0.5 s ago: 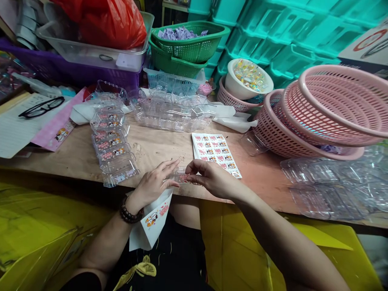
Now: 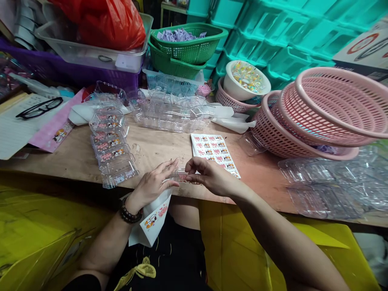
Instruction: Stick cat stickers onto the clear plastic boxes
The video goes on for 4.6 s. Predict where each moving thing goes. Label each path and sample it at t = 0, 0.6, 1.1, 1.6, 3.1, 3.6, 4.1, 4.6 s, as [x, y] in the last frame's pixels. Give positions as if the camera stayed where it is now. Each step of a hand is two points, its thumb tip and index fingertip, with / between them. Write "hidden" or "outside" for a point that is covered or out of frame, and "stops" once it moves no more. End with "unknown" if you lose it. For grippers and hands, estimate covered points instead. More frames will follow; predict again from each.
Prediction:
clear plastic box: [179, 176] [179, 175] [179, 175] [179, 175] [184, 172] [187, 172] [100, 146] [102, 148]
white sticker backing sheet: [150, 221] [151, 220] [151, 220] [151, 220] [153, 223] [153, 223] [165, 223] [171, 210]
cat sticker: [156, 216] [158, 219] [158, 219] [157, 219] [155, 220] [157, 219] [170, 230] [171, 207]
left hand: [177, 181]/[180, 159] [178, 181]/[180, 158] [178, 181]/[179, 159] [178, 181]/[179, 159] [180, 175]/[179, 163] [182, 176]/[180, 163] [163, 166]/[165, 181] [154, 157]/[155, 175]
right hand: [184, 176]/[187, 173] [184, 176]/[186, 173] [183, 172]/[187, 179] [182, 171]/[187, 177] [191, 175]/[198, 166] [191, 177]/[190, 167] [107, 158]/[102, 130] [165, 211]/[176, 189]

